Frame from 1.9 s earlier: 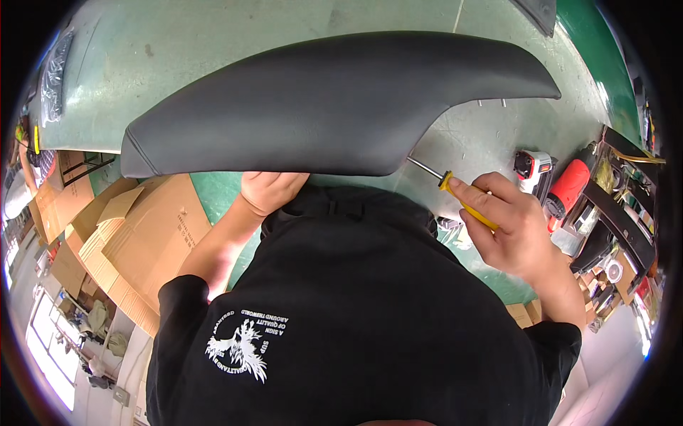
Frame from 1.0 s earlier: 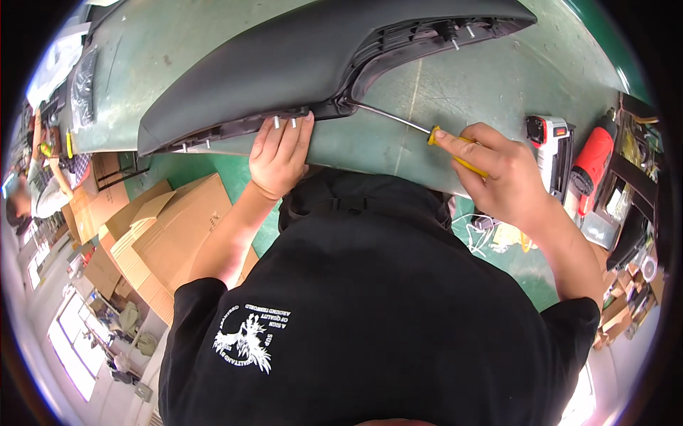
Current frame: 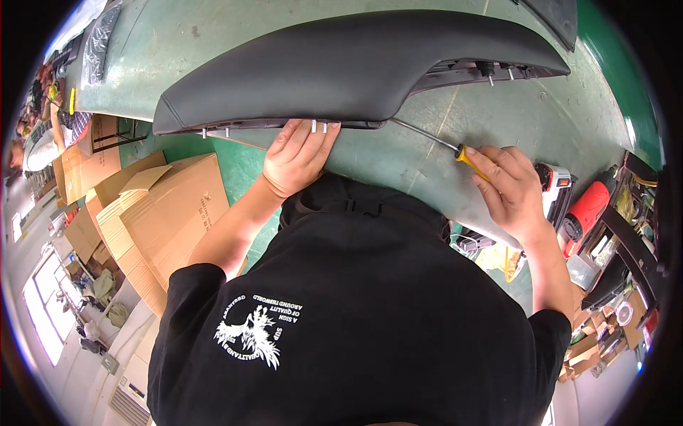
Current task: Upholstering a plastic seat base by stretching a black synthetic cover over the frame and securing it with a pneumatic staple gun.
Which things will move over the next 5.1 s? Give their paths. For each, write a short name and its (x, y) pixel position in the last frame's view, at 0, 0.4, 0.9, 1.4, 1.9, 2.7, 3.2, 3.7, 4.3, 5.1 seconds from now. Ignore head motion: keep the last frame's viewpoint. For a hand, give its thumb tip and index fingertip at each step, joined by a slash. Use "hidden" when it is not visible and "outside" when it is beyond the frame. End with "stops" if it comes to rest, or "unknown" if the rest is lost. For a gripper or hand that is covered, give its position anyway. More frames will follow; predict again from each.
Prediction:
narrow black upholstered seat with ribbed plastic base: (347, 69) (355, 72) (348, 65) (373, 50) (357, 26) (344, 63) (345, 65) (346, 62) (361, 48) (335, 44)
yellow-handled screwdriver: (461, 153) (453, 157) (438, 183) (508, 164) (510, 186) (445, 198) (448, 190) (451, 160) (443, 160) (456, 157)
left hand: (318, 148)/(334, 123) (316, 143)/(334, 126) (314, 149)/(332, 124) (355, 173)/(357, 124) (345, 102)/(347, 83) (348, 140)/(354, 122) (337, 162)/(343, 125) (324, 138)/(338, 121) (334, 81)/outside (311, 43)/outside
right hand: (477, 178)/(468, 151) (468, 181)/(462, 153) (462, 186)/(429, 186) (513, 200)/(520, 173) (494, 222)/(520, 199) (445, 237)/(444, 197) (451, 221)/(441, 187) (464, 194)/(441, 165) (457, 196)/(440, 168) (466, 188)/(445, 158)

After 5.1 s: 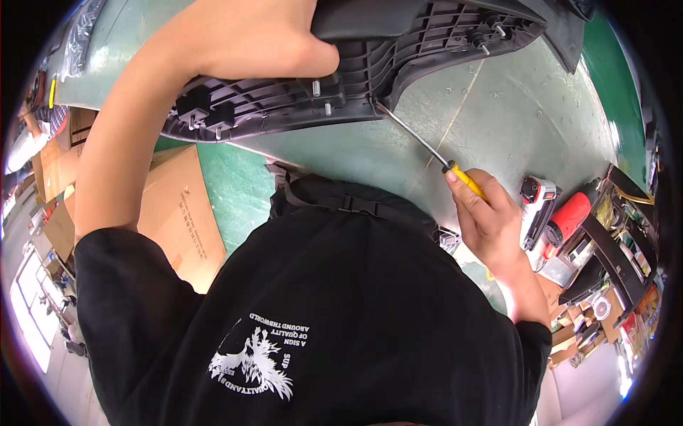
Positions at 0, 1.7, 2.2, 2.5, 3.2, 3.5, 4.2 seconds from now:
narrow black upholstered seat with ribbed plastic base: (357, 59) (366, 84) (330, 74) (351, 87) (341, 93) (404, 121) (396, 178)
yellow-handled screwdriver: (450, 167) (536, 178) (566, 132) (561, 139) stops
left hand: (335, 57)/outside (342, 31)/(374, 3) (372, 157)/(352, 140) (362, 173)/(358, 151) (358, 191)/(350, 140) (400, 179)/(381, 148) (446, 129)/(417, 133)
right hand: (461, 201)/(446, 174) (526, 196)/(550, 177) (562, 143)/(576, 131) (550, 138)/(564, 121) (382, 155)/(389, 147) (405, 154)/(404, 145) (442, 146)/(431, 155)

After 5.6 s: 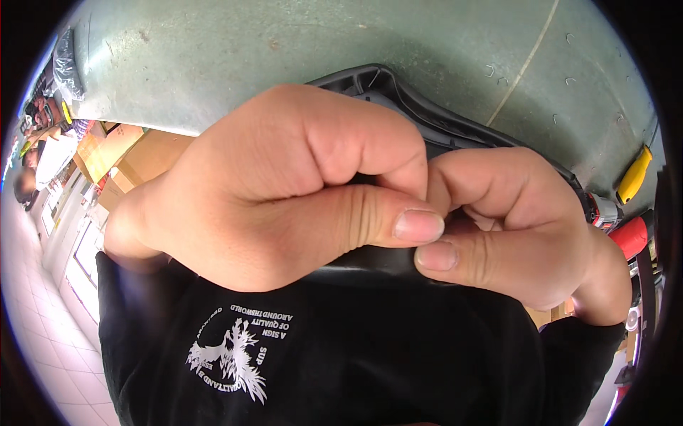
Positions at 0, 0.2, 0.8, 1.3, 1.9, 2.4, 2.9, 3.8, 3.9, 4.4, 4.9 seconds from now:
narrow black upholstered seat with ribbed plastic base: (400, 101) (410, 103) (390, 82) (372, 96) (344, 170) (369, 176) (378, 99) (380, 87) (372, 85) (358, 81) (354, 78)
silver and red pneumatic staple gun: (604, 212) (604, 212) (604, 212) (604, 212) (604, 212) (604, 212) (604, 212) (589, 230) (594, 223) (456, 260) (447, 245)
left hand: (425, 247)/(364, 232) (429, 235)/(365, 228) (403, 185)/(364, 188) (335, 281)/(361, 241) (319, 276)/(333, 267) (343, 228)/(353, 232) (383, 166)/(401, 158) (390, 140)/(392, 139) (386, 144)/(387, 139) (391, 154)/(386, 143) (388, 147)/(392, 143)
right hand: (416, 271)/(418, 255) (420, 261)/(437, 249) (390, 217)/(391, 207) (371, 229)/(369, 209) (346, 232)/(374, 218) (420, 248)/(435, 255) (444, 194)/(428, 183) (568, 224)/(599, 220) (575, 222)/(600, 215) (480, 235)/(475, 206) (482, 233)/(476, 206)

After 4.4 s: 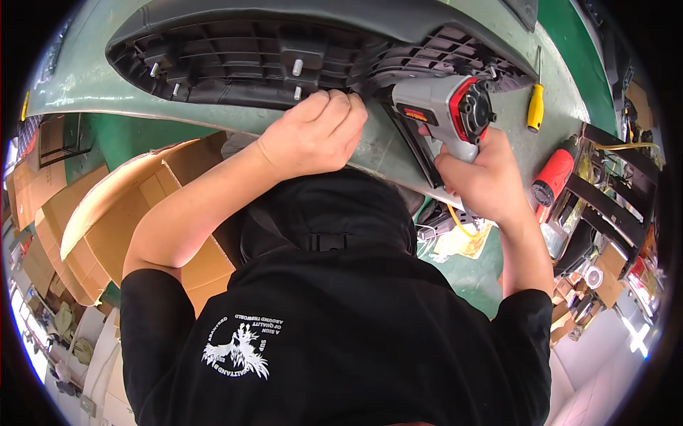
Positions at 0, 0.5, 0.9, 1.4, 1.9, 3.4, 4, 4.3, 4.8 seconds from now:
narrow black upholstered seat with ribbed plastic base: (326, 51) (321, 50) (317, 55) (318, 55) (319, 62) (349, 26) outside outside outside
silver and red pneumatic staple gun: (443, 122) (433, 107) (434, 118) (416, 117) (423, 167) (509, 176) (494, 157) (503, 160) (500, 172)
left hand: (345, 118)/(342, 104) (342, 113)/(348, 102) (338, 128)/(347, 102) (336, 127)/(344, 102) (312, 121)/(334, 97) (300, 94)/(316, 78) (343, 47)/(364, 19) (339, 46)/(352, 10) outside
right hand: (442, 160)/(427, 142) (445, 147)/(429, 133) (434, 160)/(424, 147) (425, 154)/(422, 141) (409, 207)/(396, 181) (500, 190)/(514, 180) (486, 176)/(509, 160) (496, 182)/(521, 168) (440, 161)/(455, 139)

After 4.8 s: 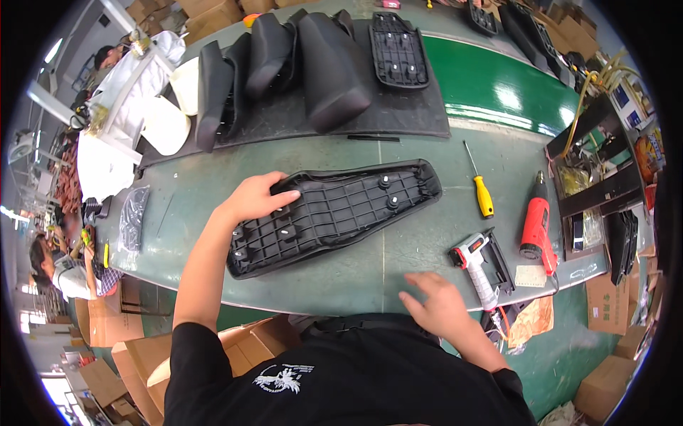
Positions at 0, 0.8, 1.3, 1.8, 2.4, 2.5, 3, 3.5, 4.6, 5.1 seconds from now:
narrow black upholstered seat with ribbed plastic base: (331, 211) (379, 214) (372, 183) (385, 172) (380, 168) (374, 166) (377, 221) (382, 250) (430, 188) (377, 259)
left hand: (295, 196)/(286, 186) (323, 207)/(327, 209) (315, 181)/(325, 186) (333, 187)/(353, 183) (330, 188)/(354, 180) (321, 184)/(348, 173) (346, 208)/(338, 178) (382, 259)/(375, 211) (365, 216)/(379, 159) (355, 251)/(386, 249)
right hand: (406, 295)/(411, 276) (398, 302)/(399, 285) (397, 302)/(398, 287) (407, 276)/(386, 277) (405, 267)/(372, 272) (410, 264)/(381, 267) (407, 253)/(391, 247) (474, 275)/(480, 253) (424, 279)/(411, 278) (530, 230)/(482, 217)

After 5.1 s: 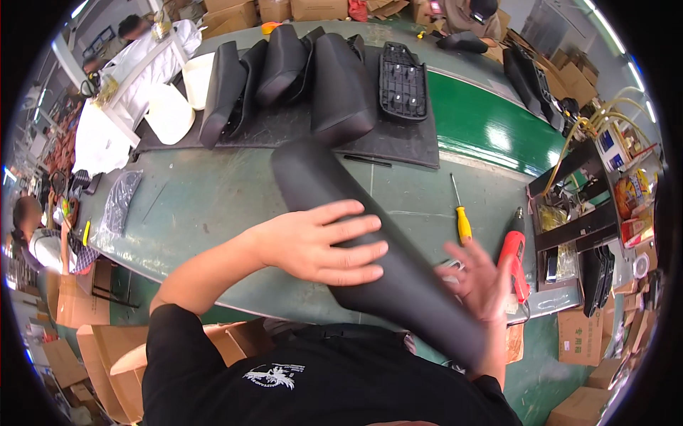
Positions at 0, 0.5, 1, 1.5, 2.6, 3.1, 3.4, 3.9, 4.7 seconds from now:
narrow black upholstered seat with ribbed plastic base: (379, 256) (385, 242) (460, 159) (417, 33) (394, 54) stops
wide black upholstered seat: (341, 88) (341, 88) (341, 88) (340, 96) (348, 95) (346, 94) (346, 94) (359, 86) (359, 92)
left hand: (348, 257)/(378, 256) (383, 252)/(408, 251) (363, 67)/(370, 51) (309, 83)/(314, 100) (341, 65)/(344, 78) (316, 65)/(314, 83) (312, 80)/(321, 96) (341, 71)/(346, 81) (297, 98)/(297, 106)
right hand: (505, 255)/(461, 241) (432, 298)/(406, 299) (491, 263)/(467, 241) (442, 57)/(431, 64) (414, 58)/(415, 70) (417, 75)/(426, 82) (395, 123)/(400, 129) (374, 101)/(386, 111) (404, 162)/(398, 166)

